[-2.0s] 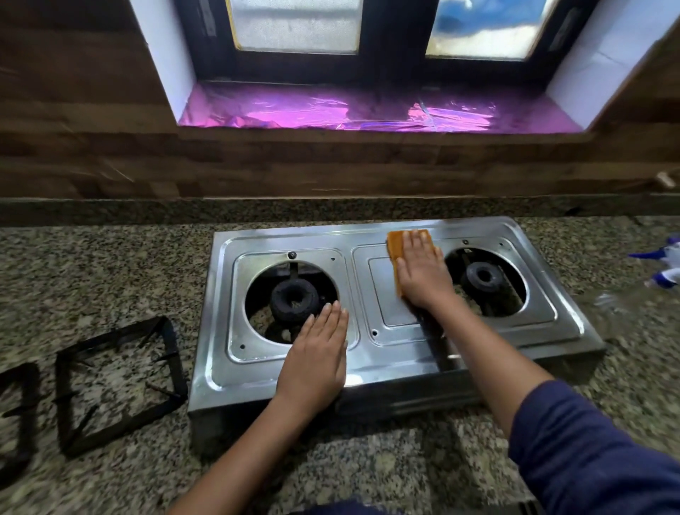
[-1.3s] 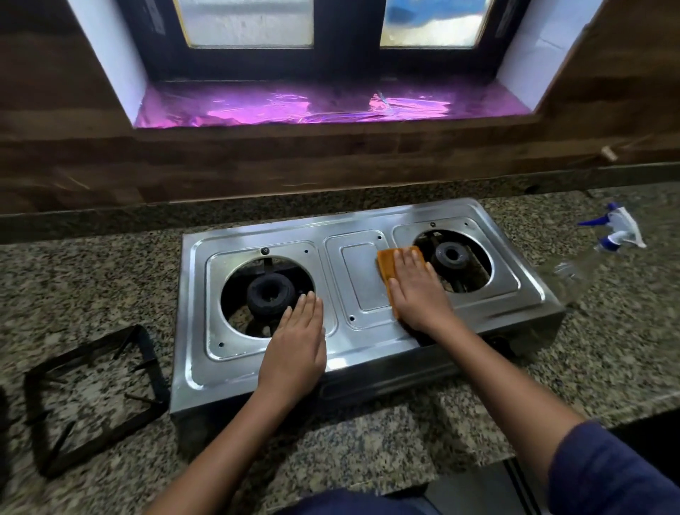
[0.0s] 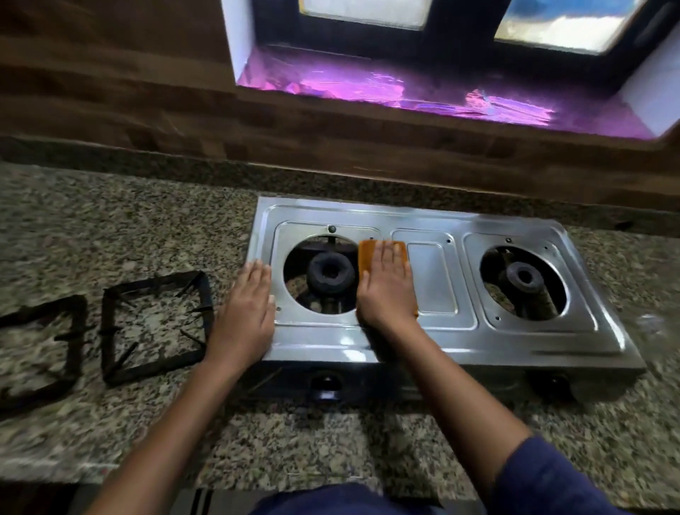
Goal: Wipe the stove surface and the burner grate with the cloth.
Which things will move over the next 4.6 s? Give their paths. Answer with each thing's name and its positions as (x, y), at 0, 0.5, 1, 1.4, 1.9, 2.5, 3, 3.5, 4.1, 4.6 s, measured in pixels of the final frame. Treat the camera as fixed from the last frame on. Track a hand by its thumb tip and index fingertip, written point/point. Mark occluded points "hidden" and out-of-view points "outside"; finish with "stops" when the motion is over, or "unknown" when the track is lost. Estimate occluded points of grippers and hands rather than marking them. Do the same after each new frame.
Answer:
orange cleaning cloth: (379, 258) (321, 204) (278, 202) (260, 207) (268, 202) (252, 297) (239, 338) (334, 327) (263, 267) (320, 220)
left hand: (271, 297)/(263, 267) (270, 293)/(253, 259) (272, 292)/(255, 258) (270, 293)/(255, 258) (248, 278)/(240, 252) (231, 207)/(265, 227) (220, 201)/(267, 230) (242, 278)/(236, 245) (237, 317)/(239, 288) (235, 316)/(237, 284)
right hand: (366, 268)/(383, 239) (315, 205)/(324, 183) (276, 212)/(284, 181) (256, 215)/(265, 188) (262, 213)/(271, 186) (253, 318)/(245, 283) (247, 362)/(228, 332) (335, 354)/(342, 318) (257, 281)/(273, 251) (325, 238)/(325, 207)

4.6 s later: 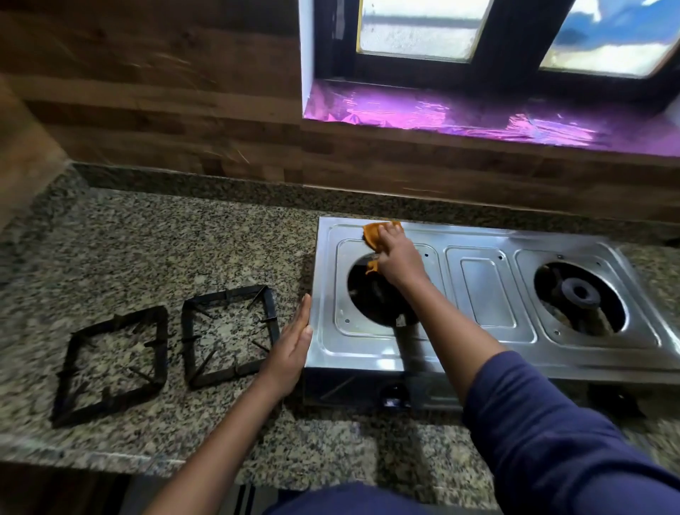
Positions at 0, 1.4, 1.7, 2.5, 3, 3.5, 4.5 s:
orange cleaning cloth: (377, 238) (457, 303) (407, 253) (413, 302) (417, 252) (387, 324) (248, 377)
left hand: (312, 326)/(308, 297) (311, 326)/(308, 298) (311, 327)/(308, 299) (313, 325)/(309, 299) (314, 327)/(309, 300) (313, 326)/(310, 299) (174, 325)/(185, 320)
right hand: (383, 255)/(381, 226) (460, 324)/(440, 307) (416, 264)/(406, 252) (418, 282)/(411, 272) (419, 253)/(409, 240) (383, 342)/(384, 310) (258, 357)/(249, 345)

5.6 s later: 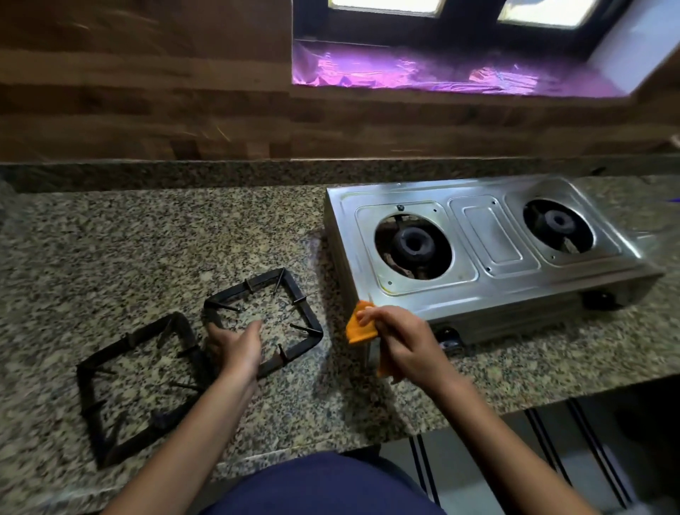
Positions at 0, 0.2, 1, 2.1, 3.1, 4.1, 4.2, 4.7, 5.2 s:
orange cleaning cloth: (364, 329) (366, 349) (421, 288) (367, 273) (327, 351) (286, 352) (294, 343) (300, 320) (296, 317)
black square burner grate: (262, 323) (264, 323) (273, 322) (273, 322) (273, 322) (269, 317) (267, 315) (251, 327) (246, 336)
left hand: (257, 320)/(209, 326) (254, 319)/(211, 325) (344, 280)/(334, 261) (336, 287)/(350, 275) (244, 286)/(272, 285) (241, 310)/(224, 324) (237, 314)/(222, 332) (197, 323)/(223, 349) (194, 326)/(214, 352)
right hand: (382, 330)/(363, 320) (365, 328)/(353, 330) (419, 274)/(410, 271) (374, 301)/(366, 264) (336, 370)/(328, 366) (290, 374)/(285, 347) (294, 364)/(293, 337) (294, 340)/(290, 315) (298, 312)/(297, 306)

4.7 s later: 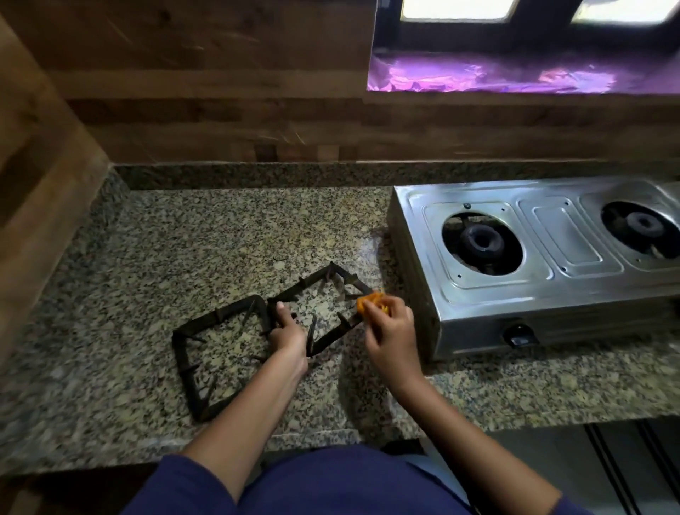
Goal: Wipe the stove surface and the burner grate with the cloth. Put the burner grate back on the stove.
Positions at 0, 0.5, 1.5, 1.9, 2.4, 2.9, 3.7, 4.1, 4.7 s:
orange cleaning cloth: (372, 305) (365, 301) (380, 276) (387, 223) (391, 179) (388, 193) outside outside outside
black square burner grate: (323, 311) (320, 318) (337, 311) (355, 254) (372, 245) (397, 259) (658, 175) outside outside
left hand: (277, 303)/(295, 331) (274, 305)/(290, 331) (300, 297)/(308, 330) (307, 241)/(323, 280) (317, 217)/(338, 260) (345, 204)/(356, 260) (640, 155)/(636, 179) outside outside
right hand: (366, 323)/(362, 300) (373, 296)/(371, 291) (368, 263)/(362, 265) (364, 213)/(356, 205) (368, 209)/(353, 185) (395, 241)/(359, 223) (654, 215)/(637, 193) outside outside

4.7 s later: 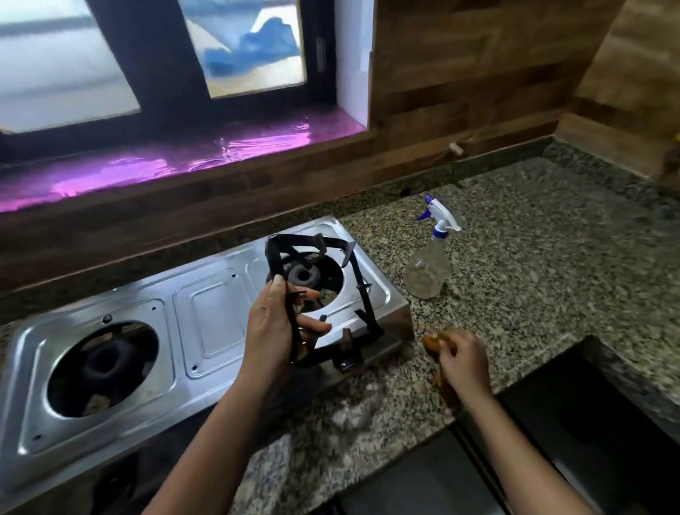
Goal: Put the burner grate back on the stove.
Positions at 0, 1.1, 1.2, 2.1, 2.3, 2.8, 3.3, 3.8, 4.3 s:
orange cleaning cloth: (438, 356) (396, 322) (396, 322) (396, 322) (396, 322) (425, 349) (406, 378) outside outside
black square burner grate: (323, 299) (315, 271) (313, 275) (306, 282) stops
left hand: (275, 275)/(315, 295) (269, 259)/(293, 261) (268, 262)/(293, 264) (281, 312)/(280, 297) (282, 312)/(282, 301) (325, 344)/(322, 314) (259, 379)/(267, 356) outside outside
right hand: (442, 347)/(438, 337) (357, 260)/(347, 258) (357, 262)/(346, 260) (343, 277)/(335, 273) (343, 278)/(334, 273) (425, 355)/(441, 334) (440, 362)/(446, 343) outside outside

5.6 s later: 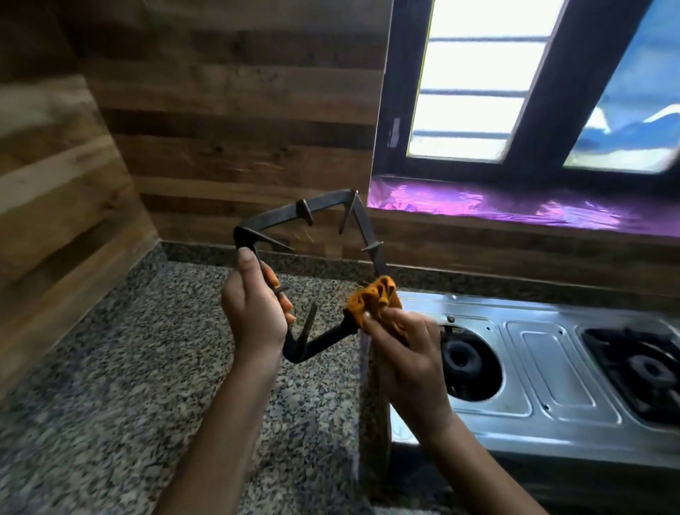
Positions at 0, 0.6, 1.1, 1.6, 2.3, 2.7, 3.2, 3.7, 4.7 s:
orange cleaning cloth: (375, 304) (418, 299) (445, 296) (418, 326) (401, 338) (377, 263) (413, 298) (415, 348) (471, 301)
black square burner grate: (310, 273) (327, 299) (332, 319) (328, 330) (340, 331) (364, 337) (357, 333) (342, 354) (369, 345)
left hand: (242, 252)/(272, 282) (276, 268)/(299, 303) (297, 284)/(314, 318) (298, 297)/(312, 330) (316, 295)/(326, 329) (335, 287)/(345, 320) (342, 275)/(343, 313) (339, 290)/(352, 320) (346, 283)/(366, 317)
right hand: (385, 334)/(372, 313) (411, 333)/(404, 297) (438, 277)/(442, 263) (421, 310)/(413, 305) (397, 320)/(396, 306) (375, 298)/(362, 265) (422, 301)/(409, 288) (415, 342)/(401, 324) (474, 280)/(470, 268)

